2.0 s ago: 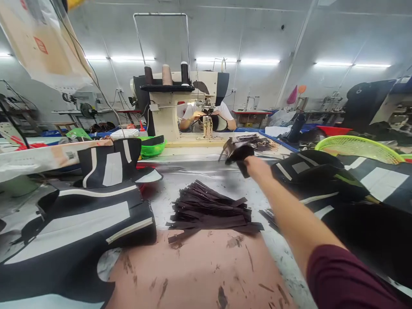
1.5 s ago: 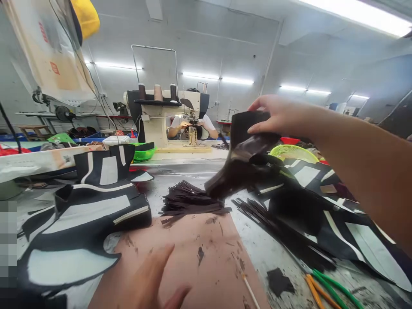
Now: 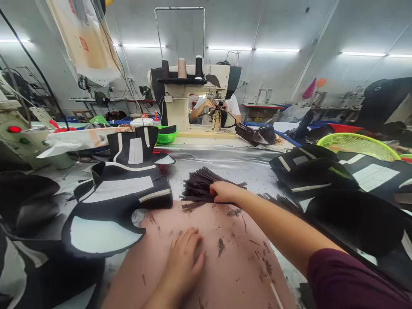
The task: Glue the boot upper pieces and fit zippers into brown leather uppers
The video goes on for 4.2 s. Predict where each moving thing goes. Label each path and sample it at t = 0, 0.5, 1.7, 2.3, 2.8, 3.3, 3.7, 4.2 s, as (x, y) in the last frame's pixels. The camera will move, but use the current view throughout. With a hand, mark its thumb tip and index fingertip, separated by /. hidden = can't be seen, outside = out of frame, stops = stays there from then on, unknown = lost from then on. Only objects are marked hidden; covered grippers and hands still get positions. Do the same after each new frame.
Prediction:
dark brown zipper: hidden (215, 211) outside (241, 307) outside outside outside outside
dark brown zipper: hidden hidden outside outside (226, 227) (219, 178) (205, 188) (205, 188)
left hand: (197, 251)/(202, 241) (200, 255)/(204, 245) outside/(228, 298) outside (201, 234)/(206, 232) (212, 182)/(207, 181) (202, 288)/(198, 291) (190, 304)/outside
right hand: (216, 199)/(212, 195) (223, 212)/(223, 212) outside outside unknown

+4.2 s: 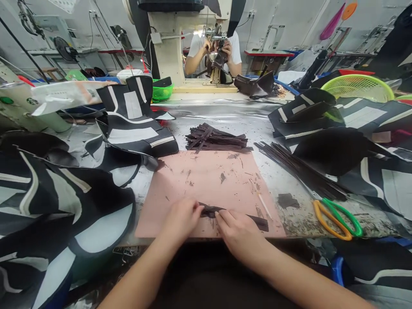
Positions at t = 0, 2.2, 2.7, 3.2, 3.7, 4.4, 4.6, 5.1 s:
brown leather boot upper with white lining patches: hidden outside hidden hidden outside (259, 287) outside (243, 289)
dark brown zipper: (232, 217) (214, 232) stops
left hand: (198, 205)/(195, 212) outside unknown

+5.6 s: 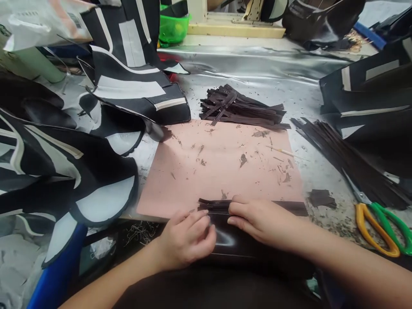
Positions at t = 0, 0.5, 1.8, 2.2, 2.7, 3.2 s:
brown leather boot upper with white lining patches: (238, 242) (231, 239) (249, 238) (252, 234) (257, 229) (258, 224)
dark brown zipper: (251, 207) (252, 208) (242, 205) (240, 203) (244, 202) (243, 199)
left hand: (206, 229)/(214, 232) (205, 227)/(209, 227) (232, 260)/(224, 218) (235, 258)/(232, 218) (244, 263)/(246, 219) (253, 261)/(256, 218)
right hand: (229, 220)/(234, 225) (228, 216)/(233, 222) (243, 211)/(255, 216) (248, 204)/(258, 214) (277, 203)/(282, 205) (285, 203)/(288, 194)

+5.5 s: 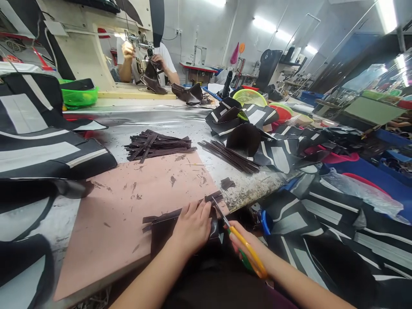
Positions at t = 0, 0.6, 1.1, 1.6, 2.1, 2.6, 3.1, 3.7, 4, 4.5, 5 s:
brown leather boot upper with white lining patches: (185, 236) (185, 233) (184, 230) (193, 231) (199, 245) (193, 252) (196, 265) stops
dark brown zipper: (182, 212) (181, 213) (178, 211) (165, 224) (169, 231) (157, 246) (155, 253) (155, 258) stops
scissors with green and orange handles: (239, 239) (238, 230) (246, 207) (252, 180) (254, 184) stops
left hand: (209, 217)/(210, 204) (208, 216)/(210, 204) (206, 215)/(211, 200) (205, 210)/(203, 203) (206, 212)/(211, 212) (205, 218)/(208, 220) (203, 225)/(207, 224) (201, 227)/(207, 231) stops
right hand: (227, 235)/(223, 231) (227, 221)/(224, 223) (249, 210)/(246, 195) (248, 185)/(244, 179) (214, 204)/(212, 209) (224, 199)/(221, 203) (210, 218)/(206, 223) (209, 223)/(208, 229) (210, 222)/(208, 229) (220, 217)/(217, 220) (211, 220)/(209, 228)

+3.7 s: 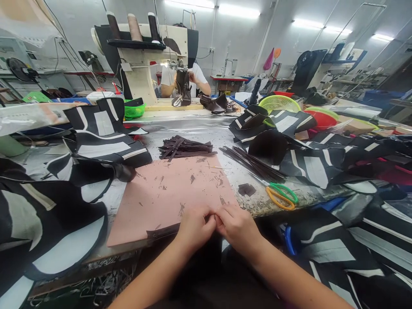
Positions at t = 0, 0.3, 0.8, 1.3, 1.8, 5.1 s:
brown leather boot upper with white lining patches: (203, 247) (202, 246) (204, 246) (203, 246) (204, 244) (193, 104)
left hand: (211, 216)/(217, 222) (212, 216)/(216, 223) (211, 214)/(217, 220) (210, 215)/(215, 221) (209, 213)/(215, 218) (109, 179)/(115, 170)
right hand: (218, 213)/(217, 219) (219, 213)/(216, 219) (228, 209)/(225, 212) (220, 211)/(217, 217) (229, 203)/(227, 205) unknown

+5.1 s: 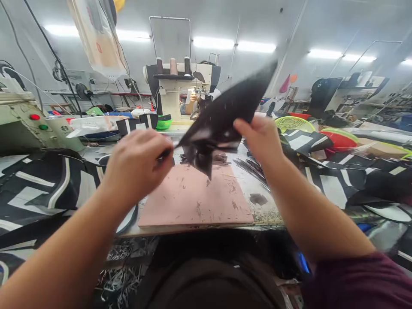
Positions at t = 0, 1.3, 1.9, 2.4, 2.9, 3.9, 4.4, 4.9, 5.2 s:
brown leather boot upper with white lining patches: (222, 120) (204, 187) (210, 198) (212, 202) (211, 203) (209, 201) (210, 199) stops
dark brown zipper: hidden (181, 210) hidden hidden (186, 216) (200, 211) (206, 209) (188, 215) (189, 213)
left hand: (171, 158)/(170, 156) (182, 179)/(181, 173) (186, 227)/(186, 221) (185, 232)/(186, 222) (186, 229)/(187, 223) (204, 242)/(202, 213) (203, 236)/(205, 212) (212, 231)/(212, 210) (215, 228)/(214, 209)

